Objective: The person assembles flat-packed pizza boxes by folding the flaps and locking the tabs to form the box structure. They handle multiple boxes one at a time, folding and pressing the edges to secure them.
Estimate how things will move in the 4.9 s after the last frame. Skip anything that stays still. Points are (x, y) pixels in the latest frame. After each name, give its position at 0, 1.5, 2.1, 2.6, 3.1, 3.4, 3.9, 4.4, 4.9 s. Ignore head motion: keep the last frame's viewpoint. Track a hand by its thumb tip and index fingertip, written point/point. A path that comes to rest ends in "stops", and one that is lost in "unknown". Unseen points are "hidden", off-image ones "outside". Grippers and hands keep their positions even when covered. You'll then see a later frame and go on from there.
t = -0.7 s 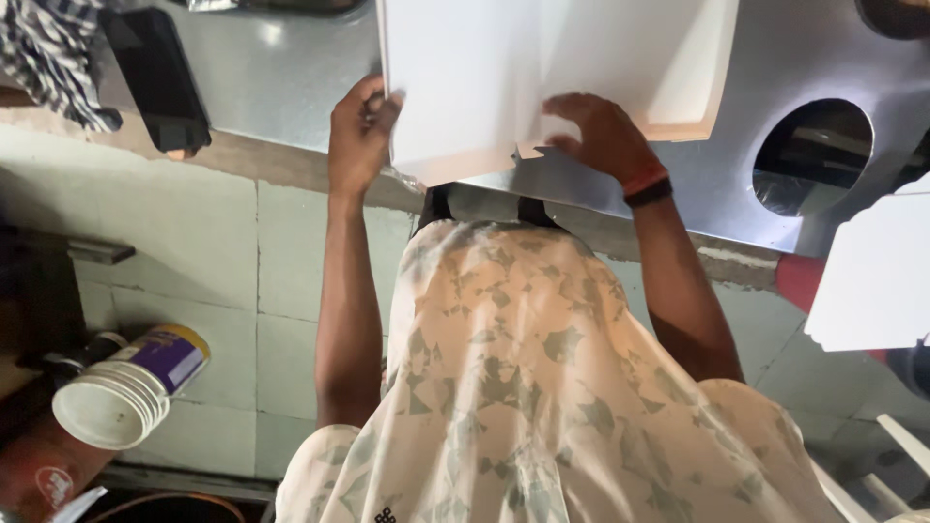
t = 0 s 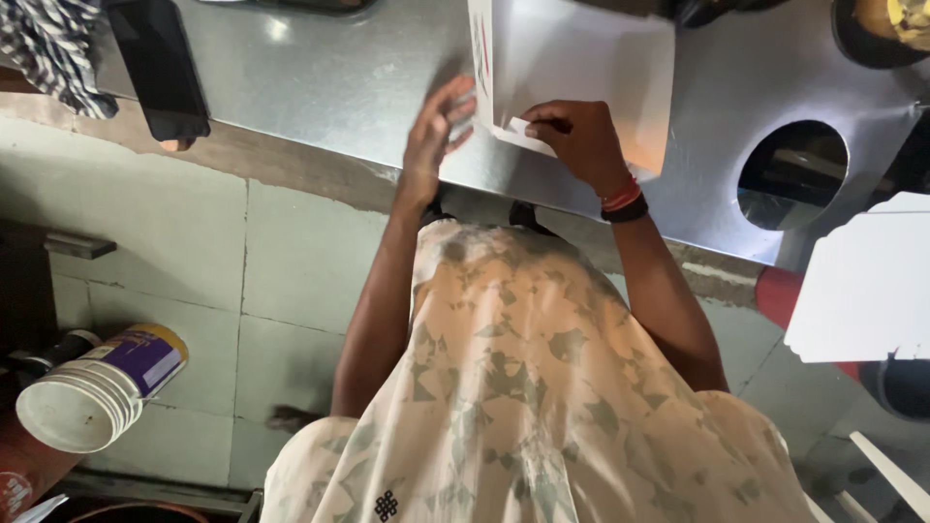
cardboard pizza box: (570, 80) (572, 104) (561, 109) (558, 106) (561, 104) (566, 108) (578, 112) (556, 59) (532, 98)
left hand: (444, 118)/(453, 72) (497, 124)/(476, 126) (498, 134)/(486, 119) (507, 130)/(486, 121) (512, 139)/(488, 121) (525, 156)/(499, 133) (520, 144)/(500, 126) (468, 56)/(467, 37) (429, 109)/(442, 89)
right hand: (529, 130)/(529, 121) (507, 108)/(528, 116) (507, 123)/(529, 141) (511, 120)/(527, 138) (512, 120)/(529, 130) (517, 137)/(532, 145) (524, 139)/(542, 139) (697, 27)/outside (562, 159)/(550, 136)

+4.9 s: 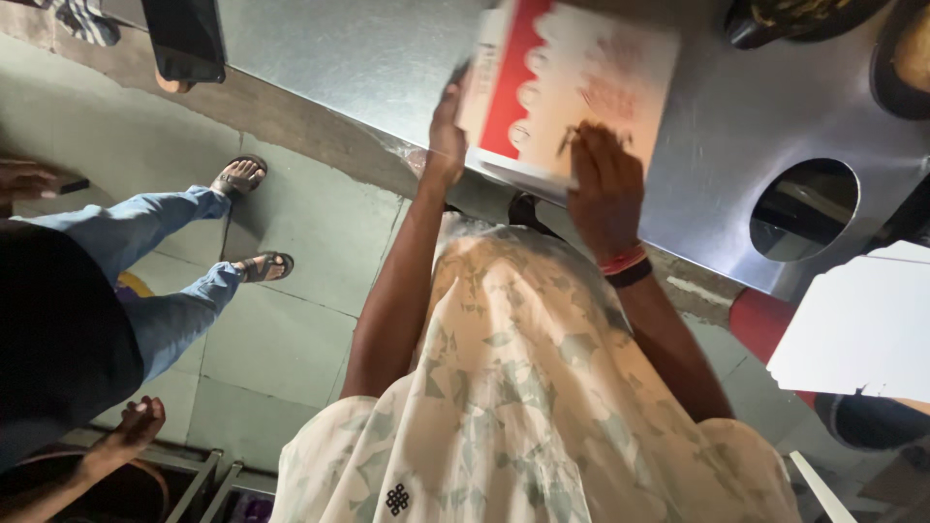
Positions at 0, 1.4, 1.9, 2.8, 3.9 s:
cardboard pizza box: (567, 94) (584, 126) (595, 114) (535, 95) (543, 102)
left hand: (455, 87)/(470, 66) (550, 22)/(523, 53) (540, 21)/(523, 35) (473, 16)/(489, 18) (459, 44)/(472, 26)
right hand: (589, 165)/(582, 140) (682, 121)/(675, 113) (689, 86)/(692, 105) (649, 94)/(646, 70) (665, 75)/(631, 74)

